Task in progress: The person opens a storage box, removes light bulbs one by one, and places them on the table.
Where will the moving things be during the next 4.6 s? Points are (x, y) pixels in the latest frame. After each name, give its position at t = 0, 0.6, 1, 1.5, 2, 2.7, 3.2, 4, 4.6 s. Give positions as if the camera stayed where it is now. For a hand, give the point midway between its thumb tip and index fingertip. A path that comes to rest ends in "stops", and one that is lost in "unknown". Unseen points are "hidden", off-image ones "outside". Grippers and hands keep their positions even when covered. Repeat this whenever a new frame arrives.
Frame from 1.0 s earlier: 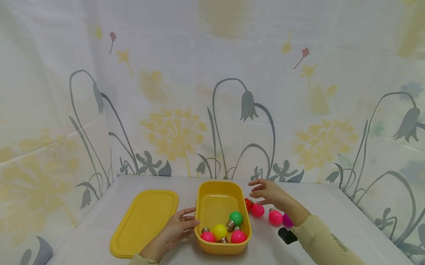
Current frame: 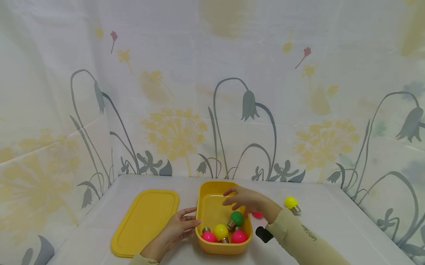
green light bulb: (236, 219) (236, 219) (214, 216) (214, 214) (214, 206) (218, 203) (230, 200) (248, 203) (256, 204)
right hand: (225, 199) (219, 199) (215, 211) (215, 211) (214, 202) (220, 198) (231, 196) (248, 198) (256, 199)

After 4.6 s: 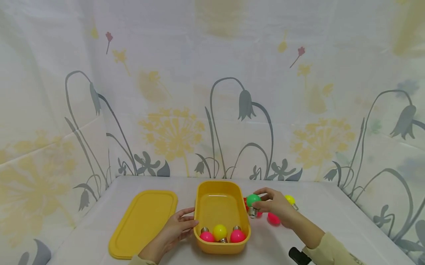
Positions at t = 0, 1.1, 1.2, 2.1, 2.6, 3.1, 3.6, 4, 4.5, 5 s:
green light bulb: (254, 203) (272, 205) (274, 206) (294, 210) (301, 212) (300, 215) stops
right hand: (253, 198) (272, 200) (274, 201) (295, 204) (304, 207) (303, 211) (302, 212) (306, 208) (302, 202) (291, 197)

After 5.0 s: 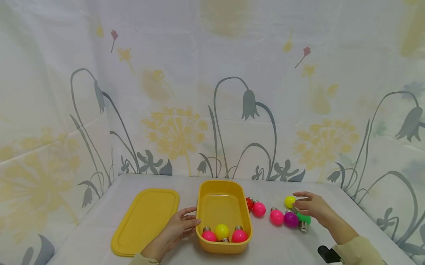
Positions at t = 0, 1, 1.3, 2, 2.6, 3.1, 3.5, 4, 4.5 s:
right hand: (293, 198) (268, 191) (260, 188) (242, 181) (221, 184) (209, 205) (209, 223) (212, 234) (215, 235)

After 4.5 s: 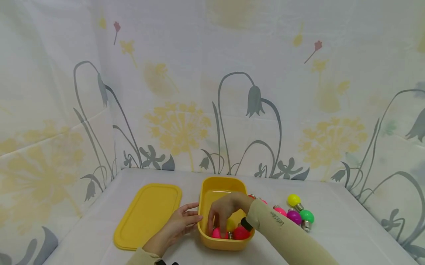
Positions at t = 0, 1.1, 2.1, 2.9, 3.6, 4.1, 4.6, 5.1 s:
pink light bulb: (217, 233) (224, 222) (244, 210) (257, 211) (259, 218) (259, 221) (267, 229) (267, 229)
right hand: (217, 233) (223, 218) (244, 205) (258, 206) (259, 216) (257, 218) (257, 217) (259, 210)

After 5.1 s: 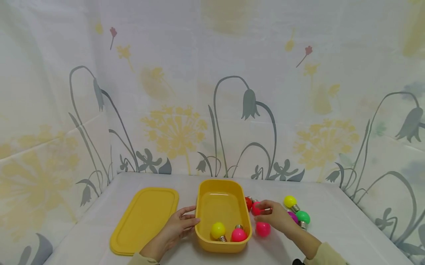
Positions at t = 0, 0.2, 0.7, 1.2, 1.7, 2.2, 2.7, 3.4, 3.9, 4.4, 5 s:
yellow light bulb: (218, 231) (218, 231) (218, 231) (218, 231) (218, 231) (218, 231) (218, 231) (218, 231) (218, 232) (215, 226) (216, 214)
right hand: (255, 212) (255, 209) (248, 204) (238, 201) (227, 201) (218, 203) (215, 208) (218, 225) (219, 229) (217, 222) (219, 211)

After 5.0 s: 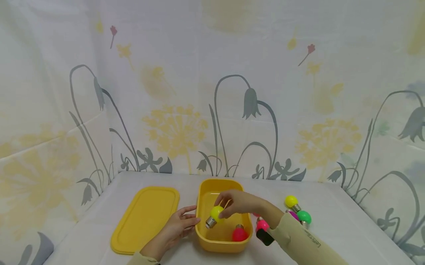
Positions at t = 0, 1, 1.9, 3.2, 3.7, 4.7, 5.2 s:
yellow light bulb: (216, 215) (238, 205) (261, 212) (282, 224) (280, 227) stops
right hand: (220, 211) (242, 202) (264, 210) (284, 221) (282, 224) (283, 218) (278, 210)

